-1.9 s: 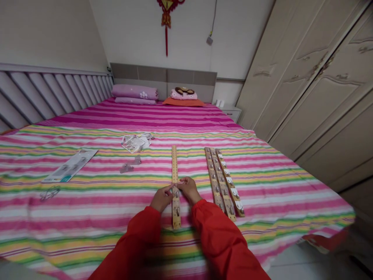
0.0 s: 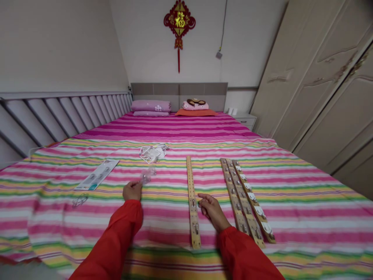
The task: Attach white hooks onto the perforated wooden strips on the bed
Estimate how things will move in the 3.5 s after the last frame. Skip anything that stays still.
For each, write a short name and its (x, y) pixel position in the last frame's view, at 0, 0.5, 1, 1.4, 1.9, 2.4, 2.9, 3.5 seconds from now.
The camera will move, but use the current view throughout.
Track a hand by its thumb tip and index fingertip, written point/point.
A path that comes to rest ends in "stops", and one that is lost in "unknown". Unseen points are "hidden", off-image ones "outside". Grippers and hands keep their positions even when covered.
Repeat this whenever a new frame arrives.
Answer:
clear adhesive hook with backing film: (145, 178) (152, 184) (160, 190) (160, 191) (159, 196) (165, 194) (164, 197) (177, 192)
left hand: (141, 182)/(140, 184) (148, 189)/(147, 189) (157, 194)/(153, 196) (157, 196)/(152, 200) (157, 194)/(154, 196) (158, 194)/(156, 194) (161, 201)/(158, 196) (158, 197)/(156, 193)
right hand: (200, 201)/(198, 195) (200, 201)/(198, 195) (192, 194)/(193, 196) (166, 192)/(165, 192) (167, 193)/(162, 192) (171, 188)/(169, 189) (170, 193)/(169, 192) (179, 188)/(179, 183)

